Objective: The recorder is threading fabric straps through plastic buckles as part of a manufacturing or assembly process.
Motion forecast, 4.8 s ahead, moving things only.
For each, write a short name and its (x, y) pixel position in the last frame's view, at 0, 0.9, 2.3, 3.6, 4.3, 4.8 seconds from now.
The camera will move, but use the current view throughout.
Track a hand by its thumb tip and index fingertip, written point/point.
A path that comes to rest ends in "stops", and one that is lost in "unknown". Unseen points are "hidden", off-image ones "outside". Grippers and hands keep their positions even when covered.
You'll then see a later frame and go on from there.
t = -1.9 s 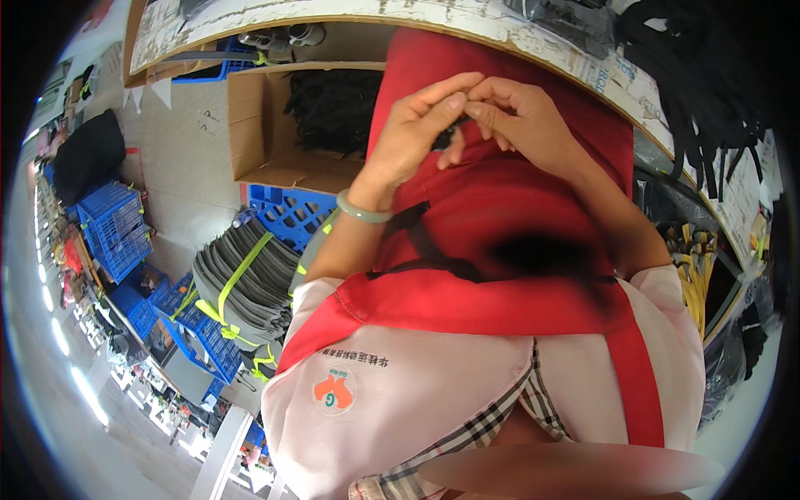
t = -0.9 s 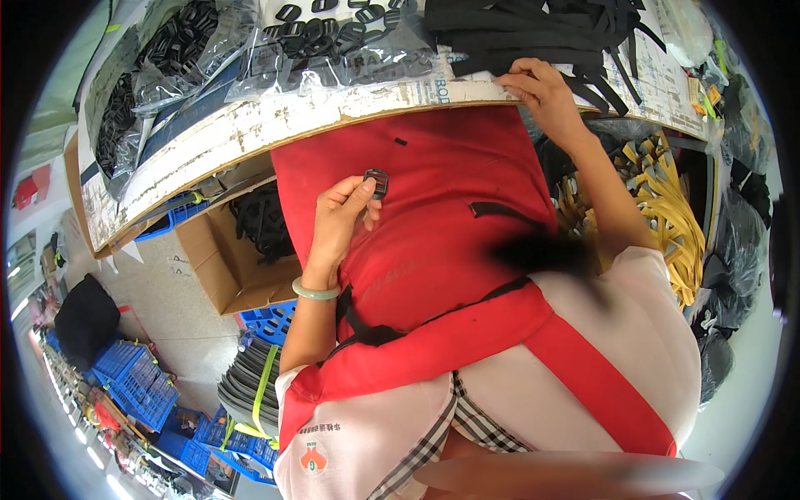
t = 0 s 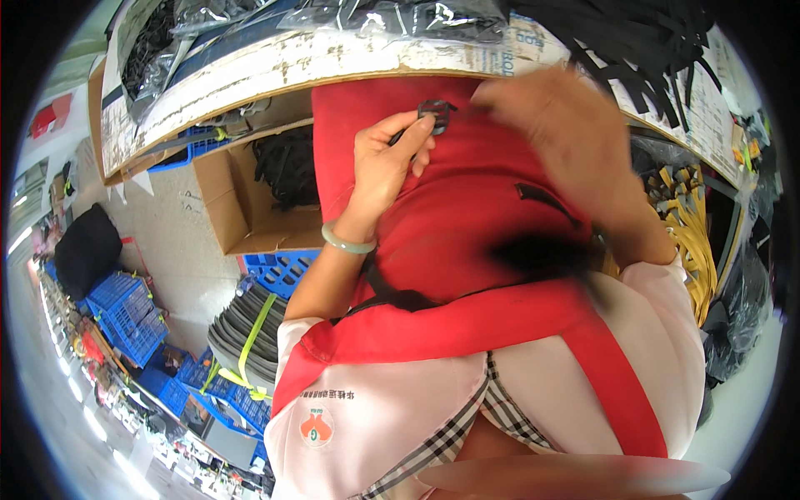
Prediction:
black plastic buckle: hidden hidden hidden (223, 219) (393, 124) (406, 112)
black fabric strap: (481, 106) (476, 136) (445, 132) hidden hidden hidden
black fabric strap: hidden hidden hidden (598, 79) (574, 69) (464, 145)
left hand: (427, 122)/(435, 123) (425, 122)/(423, 109) (420, 117)/(424, 111) (213, 212)/(213, 195) (403, 124)/(404, 126) (417, 132)/(421, 126)
right hand: (512, 104)/(496, 87) (454, 102)/(449, 112) (448, 119)/(451, 114) (450, 115)/(450, 116) (588, 40)/(587, 26) (430, 123)/(435, 142)

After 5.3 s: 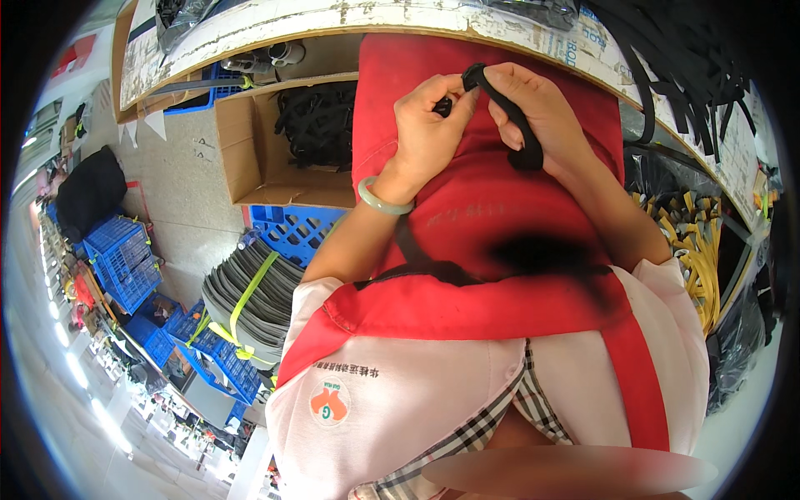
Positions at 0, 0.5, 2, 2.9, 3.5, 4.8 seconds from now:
black plastic buckle: (442, 106) (445, 120) (237, 185) (448, 94) (469, 79) (469, 92)
black fabric strap: (521, 125) (504, 135) (299, 118) hidden hidden hidden
black fabric strap: hidden hidden (621, 37) (632, 37) (524, 137) (512, 135)
left hand: (471, 94)/(471, 83) (459, 81)/(472, 85) (231, 167)/(230, 160) (443, 95)/(454, 97) (467, 91)/(478, 88) (453, 83)/(467, 83)
right hand: (496, 75)/(484, 86) (489, 86)/(483, 74) (617, 38)/(623, 31) (637, 45)/(640, 35) (497, 99)/(497, 119) (483, 92)/(477, 88)

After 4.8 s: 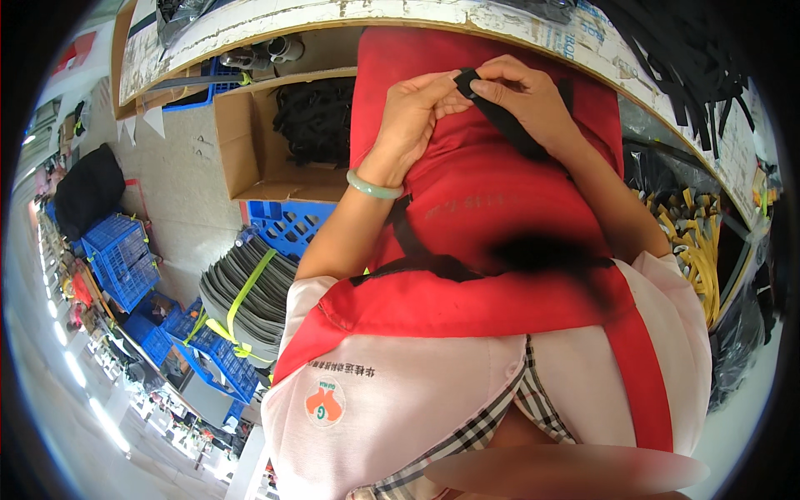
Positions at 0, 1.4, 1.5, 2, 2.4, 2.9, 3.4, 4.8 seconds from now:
handful of black plastic buckles: hidden hidden hidden hidden outside outside outside (491, 98)
left hand: (451, 75)/(464, 75) (395, 108)/(394, 81) (450, 86)/(461, 60) (476, 46)/(480, 25) outside outside outside (508, 62)/(522, 80)
right hand: (481, 83)/(475, 80) (478, 85)/(436, 77) (477, 104)/(434, 79) (495, 87)/(462, 60) (497, 89)/(476, 88) (485, 90)/(469, 91) (506, 50)/(488, 45) (600, 18)/(606, 5)

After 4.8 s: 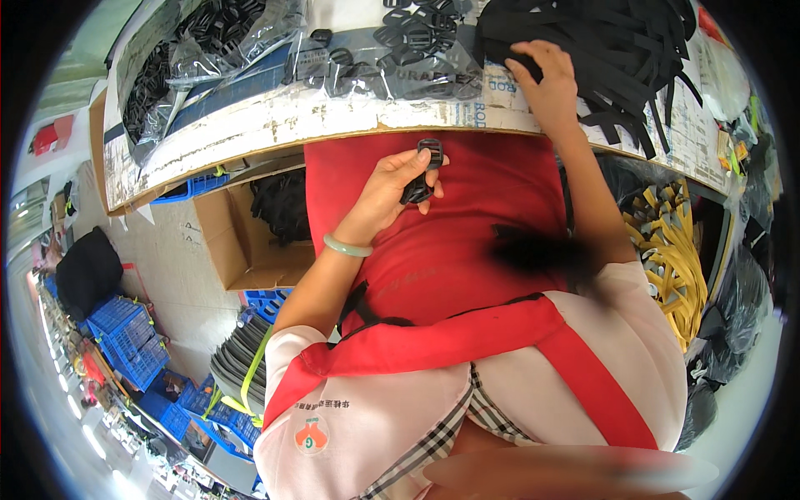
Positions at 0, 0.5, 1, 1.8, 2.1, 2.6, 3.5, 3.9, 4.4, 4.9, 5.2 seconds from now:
black plastic buckle: (430, 152) (434, 151) (445, 156) (406, 146) (406, 147) (412, 158) (323, 252) hidden hidden hidden hidden
black plastic buckle: hidden hidden hidden hidden hidden hidden hidden (357, 217) (414, 153) (411, 159) (413, 175)
handful of black plastic buckles: (416, 189) (411, 186) (418, 190) (382, 171) (381, 172) (391, 191) (289, 266) (325, 239) (367, 209) (390, 202) (403, 204)
black fabric strap: hidden (517, 55) (520, 70) (462, 180) (459, 180) (440, 191) (346, 213) hidden hidden hidden hidden
black fabric strap: hidden hidden hidden hidden hidden hidden hidden hidden hidden (535, 86) (498, 109)
left hand: (424, 151)/(444, 160) (424, 152)/(433, 160) (434, 157)/(441, 163) (409, 156)/(411, 147) (410, 159)/(409, 147) (396, 149)/(409, 146) (310, 248)/(308, 234) (382, 227)/(368, 175) (376, 172)/(395, 169) (410, 167)/(418, 161) (403, 169)/(420, 174)
right hand: (512, 62)/(515, 44) (510, 60)/(514, 44) (522, 67)/(523, 55) (434, 150)/(436, 168) (437, 145)/(434, 161) (428, 157)/(423, 151) (391, 167)/(393, 177) (357, 213)/(365, 218) (422, 144)/(418, 162) (472, 113)/(469, 121) (507, 122)/(510, 101)

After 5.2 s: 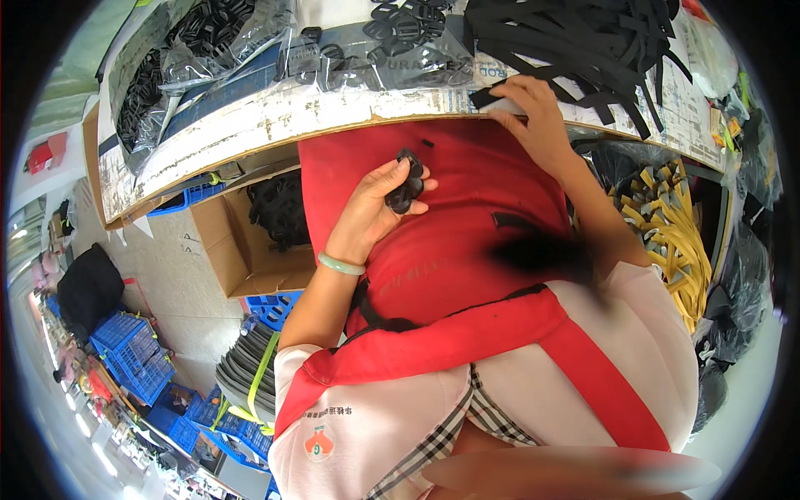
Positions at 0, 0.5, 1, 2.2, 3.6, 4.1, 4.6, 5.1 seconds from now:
black plastic buckle: (410, 165) (417, 147) (414, 152) (406, 152) hidden hidden hidden hidden
black plastic buckle: hidden hidden hidden hidden (370, 235) (411, 193) (418, 172) (413, 153)
handful of black plastic buckles: (401, 195) (385, 173) (394, 177) (392, 204) (347, 209) (376, 199) (383, 184) (380, 179)
black fabric strap: (491, 95) (444, 181) (450, 174) (431, 171) hidden hidden hidden hidden
black fabric strap: hidden hidden hidden hidden hidden (535, 86) (549, 108) (459, 190)
left hand: (400, 159)/(417, 164) (415, 157)/(421, 162) (416, 165)/(415, 152) (401, 153)/(406, 148) (362, 186)/(372, 172) (408, 199)/(410, 175) (414, 176)/(419, 171) (410, 167)/(414, 166)
right hand: (501, 108)/(502, 87) (446, 171)/(451, 164) (429, 140)/(426, 148) (432, 159)/(433, 152) (366, 214)/(373, 216) (418, 181)/(428, 197) (495, 110)/(500, 81) (451, 167)/(450, 168)

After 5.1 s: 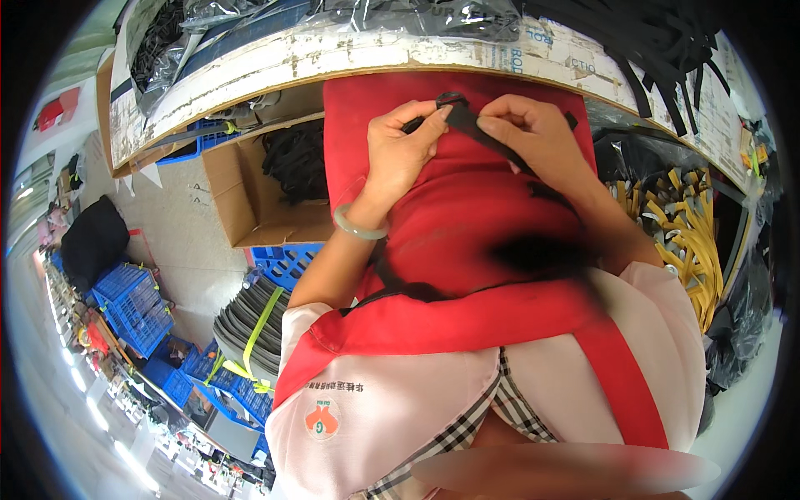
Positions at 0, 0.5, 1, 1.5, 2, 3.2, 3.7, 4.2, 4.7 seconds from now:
black plastic buckle: (451, 102) (443, 96) (443, 100) (440, 106) (438, 102) (444, 109) (439, 120) (411, 148) hidden
handful of black plastic buckles: (412, 125) (411, 124) (411, 126) (411, 135) (404, 127) (410, 155) (400, 133) (365, 160) (273, 176)
black fabric strap: (500, 144) (483, 138) (480, 143) (477, 139) (474, 143) (472, 149) (447, 141) (415, 147) hidden
left hand: (447, 116)/(450, 116) (445, 115)/(444, 106) (444, 115)/(446, 113) (439, 121)/(436, 115) (441, 120)/(441, 118) (430, 121)/(435, 121) (430, 119)/(433, 113) (391, 158)/(397, 152) (269, 173)/(266, 151)
right hand: (491, 121)/(488, 124) (471, 100)/(464, 101) (468, 112)/(464, 104) (463, 106)/(461, 97) (466, 114)/(460, 103) (454, 114)/(446, 115) (455, 137)/(469, 147) (432, 119)/(433, 132) (550, 42)/(549, 22)

